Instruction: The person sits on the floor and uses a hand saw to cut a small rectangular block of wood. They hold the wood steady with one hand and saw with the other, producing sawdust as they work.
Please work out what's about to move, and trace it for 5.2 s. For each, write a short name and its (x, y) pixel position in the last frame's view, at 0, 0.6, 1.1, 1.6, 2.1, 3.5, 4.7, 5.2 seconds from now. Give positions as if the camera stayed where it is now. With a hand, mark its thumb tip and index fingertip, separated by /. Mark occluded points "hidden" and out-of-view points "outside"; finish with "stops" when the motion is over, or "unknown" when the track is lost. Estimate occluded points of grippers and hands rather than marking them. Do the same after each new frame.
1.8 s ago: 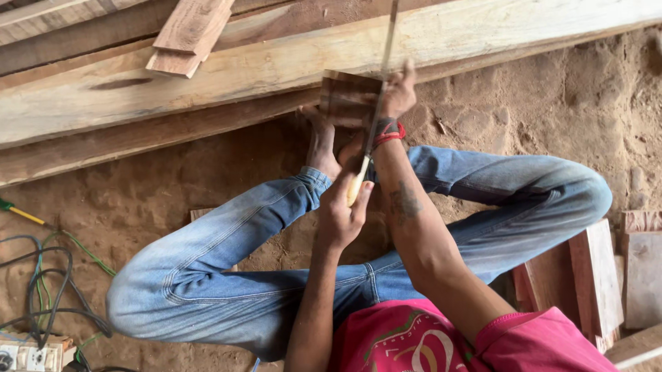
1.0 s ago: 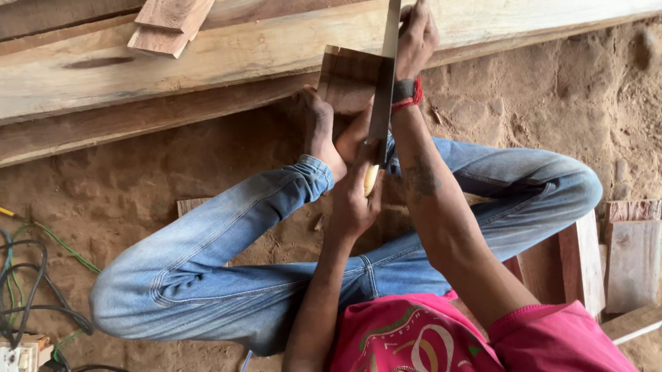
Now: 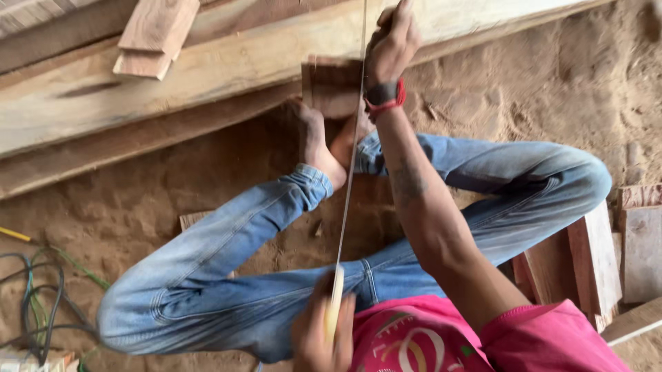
hand saw with pale handle: (351, 176) (352, 165) (349, 190) (354, 170) (356, 108) (358, 100) (362, 70) (353, 156)
left hand: (368, 239)/(349, 186) (354, 283)/(345, 265) (356, 300)/(349, 278) (360, 276)/(350, 253) (314, 106)/(383, 106) (368, 191)/(358, 161) (363, 168)/(355, 140) (355, 291)/(338, 273)
right hand: outside/(387, 25) (393, 4)/outside outside/(393, 16) outside/(394, 7) outside/(403, 1) outside/(382, 21) outside/(385, 7) outside

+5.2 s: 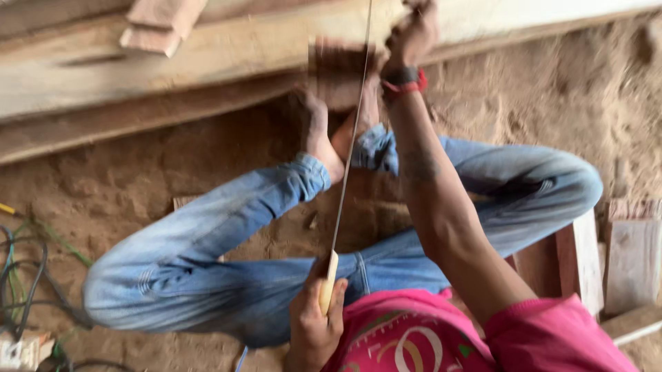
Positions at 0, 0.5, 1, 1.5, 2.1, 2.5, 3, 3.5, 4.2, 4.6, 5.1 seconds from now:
hand saw with pale handle: (352, 150) (359, 126) (366, 176) (367, 155) (366, 159) (358, 169) (368, 55) (366, 37) (344, 147) (355, 78) (324, 197)
small dark rectangular wood block: (340, 74) (338, 76) (343, 71) (346, 69) (347, 63) (343, 67) (340, 74) (336, 75) (335, 75) (328, 79) (332, 75)
left hand: (343, 283)/(328, 264) (364, 227)/(359, 215) (310, 104)/(353, 106) (365, 267)/(358, 251) (371, 260)/(359, 232) (362, 317)/(342, 285) (370, 143)/(362, 117) (364, 131)/(356, 107) (343, 279)/(320, 241) (359, 163)/(352, 154) (322, 327)/(315, 288)
right hand: outside/(412, 0) outside/(390, 6) outside outside outside outside outside/(407, 4) outside/(389, 17) outside outside/(379, 16) outside/(384, 2)

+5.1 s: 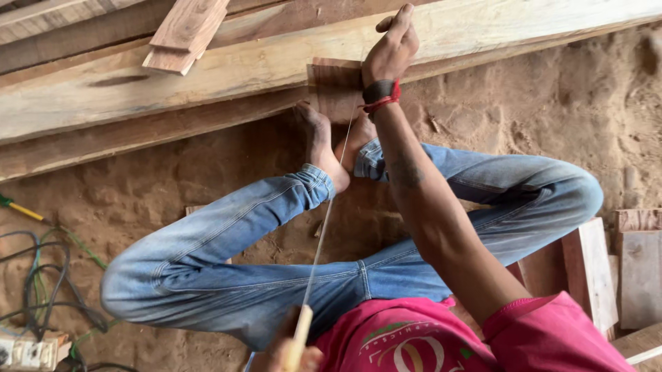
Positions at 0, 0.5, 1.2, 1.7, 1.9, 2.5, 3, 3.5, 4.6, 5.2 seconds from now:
hand saw with pale handle: (329, 207) (327, 222) (337, 215) (320, 252) (168, 244) (222, 181) (244, 163) (309, 116) (336, 40) (328, 136)
small dark rectangular wood block: (336, 90) (336, 87) (339, 84) (344, 78) (344, 84) (324, 79) (390, 24) (395, 26) (398, 37) (398, 39)
left hand: (325, 337)/(319, 297) (327, 325)/(311, 288) (334, 316)/(307, 283) (339, 153)/(312, 114) (338, 143)/(301, 105) (264, 316)/(232, 303) (284, 306)/(260, 298) (329, 247)/(308, 232) (345, 120)/(324, 91) (333, 231)/(317, 212)
right hand: outside/(384, 21) outside/(379, 18) outside/(390, 8) outside (396, 45)/(375, 40) (332, 78)/(354, 46) (358, 22)/outside (352, 32)/outside (359, 33)/(351, 6) (361, 35)/(349, 8)

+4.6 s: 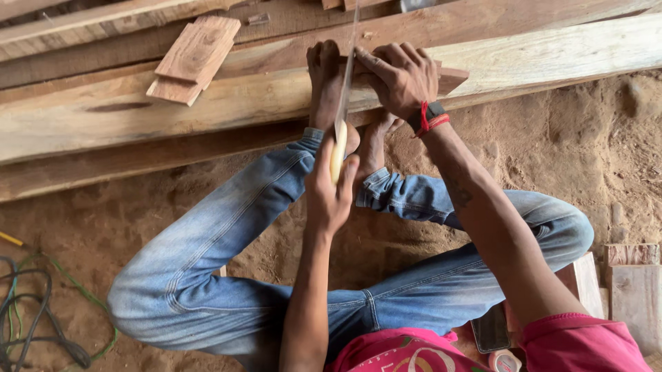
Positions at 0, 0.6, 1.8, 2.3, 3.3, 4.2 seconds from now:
hand saw with pale handle: (346, 83) (334, 173) (334, 161) (360, 30) (332, 170) (202, 158)
small dark rectangular wood block: (401, 77) (401, 78) (401, 78) (400, 75) (399, 69) (400, 54)
left hand: (353, 159)/(332, 130) (340, 270)/(322, 249) (340, 261)/(328, 240) (361, 111)/(347, 80) (333, 278)/(318, 255) (284, 300)/(273, 297)
right hand: (365, 73)/(359, 48) (366, 74)/(356, 50) (364, 70)/(358, 49) (359, 68)/(356, 46) (364, 61)/(359, 40) (369, 74)/(375, 12)

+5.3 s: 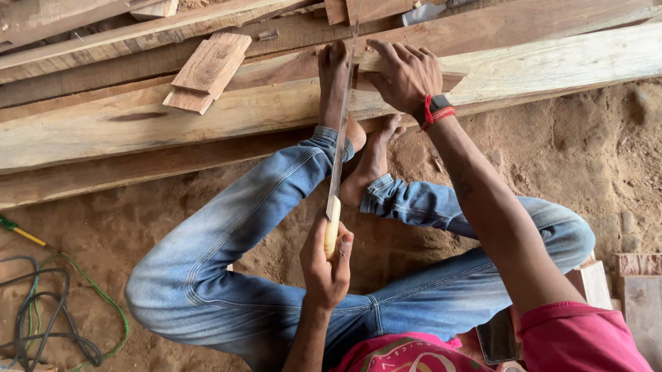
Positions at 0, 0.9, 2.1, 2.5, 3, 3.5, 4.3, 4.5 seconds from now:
hand saw with pale handle: (341, 139) (343, 120) (364, 25) (331, 194) (334, 139) (361, 30) (354, 98) (339, 189)
left hand: (348, 237)/(331, 208) (347, 207)/(339, 186) (363, 94)/(346, 67) (329, 281)/(319, 266) (355, 147)/(344, 120) (359, 106)/(351, 81) (363, 146)/(351, 118) (334, 279)/(324, 259)
right hand: (368, 75)/(372, 40) (371, 71)/(359, 52) (371, 74)/(362, 50) (372, 78)/(375, 55) (357, 84)/(370, 51) (366, 74)/(376, 45) (371, 70)/(374, 45) (372, 71)/(377, 49)

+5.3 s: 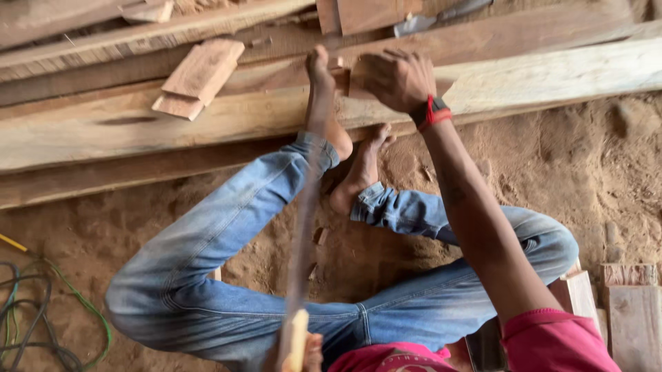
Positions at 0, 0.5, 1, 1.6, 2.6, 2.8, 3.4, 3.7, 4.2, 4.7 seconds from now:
hand saw with pale handle: (310, 202) (306, 196) (290, 159) (284, 158) (305, 169) (310, 166) (317, 167) (330, 165) (348, 185) (344, 175)
small dark rectangular wood block: (393, 81) (402, 78) (406, 73) (387, 78) (363, 120) (360, 118) (365, 132) (368, 129) (368, 132) (371, 134)
left hand: (306, 310)/(303, 303) (321, 267)/(313, 269) (310, 265)/(297, 256) (306, 275)/(292, 268) (315, 274)/(297, 257) (317, 272)/(300, 254) (321, 266)/(305, 246) (330, 267)/(316, 248) (344, 273)/(329, 247) (343, 275)/(331, 253)
right hand: (364, 77)/(370, 55) (464, 73)/(447, 82) (466, 68)/(478, 42) (456, 58)/(426, 43) (398, 92)/(383, 88) (395, 86)/(381, 85) (406, 110)/(393, 106) (412, 106)/(396, 98) (412, 113)/(398, 105) (420, 118)/(400, 108)

